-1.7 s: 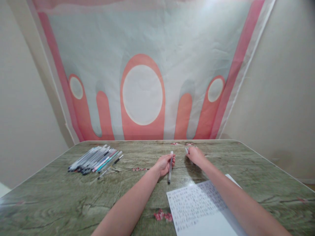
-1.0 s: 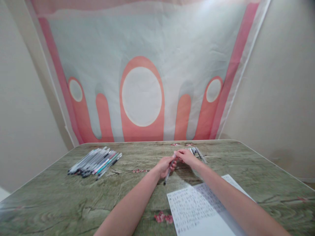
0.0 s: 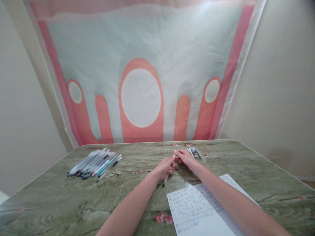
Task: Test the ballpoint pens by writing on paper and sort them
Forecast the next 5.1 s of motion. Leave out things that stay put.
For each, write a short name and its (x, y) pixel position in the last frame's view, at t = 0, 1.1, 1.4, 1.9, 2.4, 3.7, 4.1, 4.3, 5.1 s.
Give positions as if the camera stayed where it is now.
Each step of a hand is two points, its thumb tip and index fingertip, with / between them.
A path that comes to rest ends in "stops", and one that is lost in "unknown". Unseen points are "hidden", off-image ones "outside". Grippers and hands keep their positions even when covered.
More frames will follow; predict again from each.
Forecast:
grey translucent pen: (169, 172) (170, 174) (170, 174) (170, 172) (170, 169) (169, 172) (169, 172) (169, 172) (163, 158)
left hand: (175, 155)/(177, 161) (179, 162)/(181, 164) (178, 162)/(180, 164) (176, 160)/(179, 161) (174, 157)/(177, 159) (174, 158)/(178, 160) (174, 158)/(178, 161) (174, 158)/(178, 160) (157, 150)/(160, 148)
right hand: (175, 151)/(174, 155) (180, 149)/(182, 149) (182, 146)/(183, 147) (183, 152)/(181, 148) (176, 152)/(175, 153) (185, 148)/(185, 149) (185, 151)/(185, 152) (185, 151)/(185, 153) (168, 166)/(171, 170)

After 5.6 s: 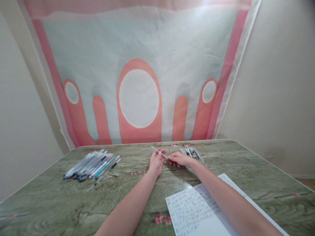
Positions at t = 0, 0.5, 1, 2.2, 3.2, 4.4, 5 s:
grey translucent pen: (160, 153) (161, 154) (159, 152) (158, 152) (158, 152) (156, 152) (136, 152)
left hand: (161, 153)/(160, 150) (161, 152)/(160, 151) (160, 151)/(159, 151) (160, 151)/(157, 152) (159, 151)/(157, 152) (157, 150)/(155, 151) (136, 150)/(137, 149)

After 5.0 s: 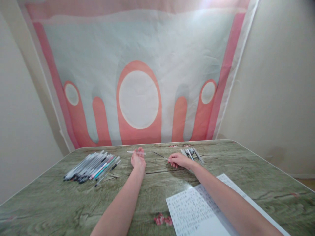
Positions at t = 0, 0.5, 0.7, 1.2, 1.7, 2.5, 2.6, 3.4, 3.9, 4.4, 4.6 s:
grey translucent pen: (136, 153) (160, 155) (157, 155) (162, 156) (162, 157) (177, 158) (179, 159) (182, 161) (174, 158) stops
clear pen with black grip: (110, 170) (110, 170) (110, 170) (110, 170) (110, 170) (110, 170) (110, 170) (110, 170) (110, 170) (110, 170) (113, 163)
left hand: (136, 151)/(138, 150) (159, 153)/(159, 153) (157, 152)/(156, 152) (162, 154)/(161, 152) (163, 154)/(162, 153) (180, 158)/(181, 156) (181, 157)/(180, 156) (180, 156)/(180, 155) (160, 161)/(160, 157) (119, 164)/(117, 164) (121, 165)/(119, 166)
right hand: (169, 161)/(169, 163) (167, 162)/(168, 164) (170, 160)/(171, 159) (182, 155)/(184, 153) (182, 156)/(184, 153) (184, 148)/(185, 150) (184, 148)/(185, 150) (184, 149)/(185, 151) (175, 154)/(176, 157) (169, 163)/(170, 165) (169, 164)/(170, 166)

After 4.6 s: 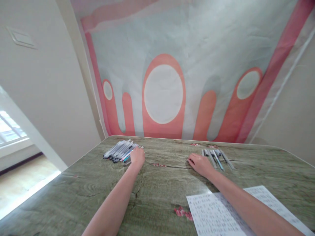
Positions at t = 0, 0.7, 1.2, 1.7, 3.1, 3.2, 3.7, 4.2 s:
clear pen with black grip: (141, 149) (186, 165) (187, 166) (188, 167) (178, 161) (180, 162) (199, 162) hidden
sheet of paper with handwriting: (230, 214) (230, 214) (230, 214) (230, 214) (209, 204) (206, 203) (215, 208) (228, 224)
left hand: (144, 152)/(142, 153) (187, 151)/(191, 154) (187, 152)/(189, 155) (190, 154)/(193, 157) (179, 149)/(179, 150) (183, 152)/(183, 151) (218, 200)/(204, 176) outside/(242, 206)
right hand: (190, 160)/(191, 162) (192, 154)/(191, 159) (194, 153)/(196, 159) (193, 150)/(192, 156) (186, 151)/(187, 155) (189, 153)/(190, 157) (195, 154)/(194, 157) (195, 150)/(196, 154)

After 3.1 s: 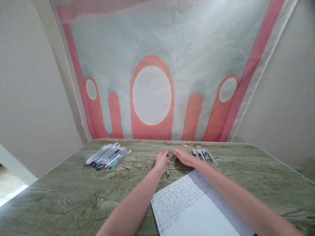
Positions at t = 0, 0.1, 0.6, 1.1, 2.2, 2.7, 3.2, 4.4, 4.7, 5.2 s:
clear pen with black grip: (166, 165) (168, 165) (187, 164) hidden (178, 166) (177, 166) (177, 167) (169, 153) (170, 153) (173, 152)
sheet of paper with handwriting: (197, 205) (194, 204) (203, 208) (214, 223) (206, 217) stops
left hand: (169, 152)/(169, 152) (172, 154)/(172, 153) (205, 200)/(192, 177) outside/(226, 202) (181, 155)/(183, 157) (181, 155)/(183, 157) (181, 155)/(183, 157) (163, 145)/(164, 144) (164, 145)/(164, 144) (171, 147)/(171, 145)
right hand: (175, 153)/(176, 157) (178, 155)/(179, 158) (183, 156)/(183, 159) (184, 151)/(185, 155) (185, 149)/(186, 149) (189, 147)/(188, 147) (192, 146)/(191, 144) (173, 161)/(175, 165) (175, 156)/(174, 163) (175, 157)/(176, 160)

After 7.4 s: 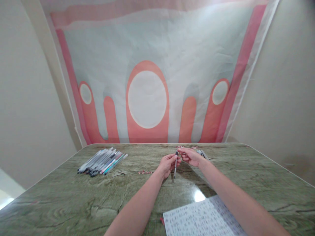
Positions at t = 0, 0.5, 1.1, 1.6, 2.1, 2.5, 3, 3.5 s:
clear pen with black grip: (176, 166) (179, 172) (178, 169) (178, 168) (179, 168) (179, 168) (179, 168) (176, 163)
thin ink refill: hidden (189, 148) (188, 163) stops
left hand: (177, 156)/(178, 156) (183, 163)/(184, 164) (178, 158)/(178, 159) (178, 159)/(178, 159) (178, 159)/(178, 160) (179, 159)/(179, 159) (179, 159)/(179, 160) (174, 154)/(174, 155)
right hand: (179, 151)/(180, 152) (193, 137)/(196, 141) (184, 149)/(186, 152) (188, 151)/(186, 150) (187, 156)/(187, 156) (189, 156)/(186, 156) (189, 156)/(187, 155) (185, 152)/(185, 154)

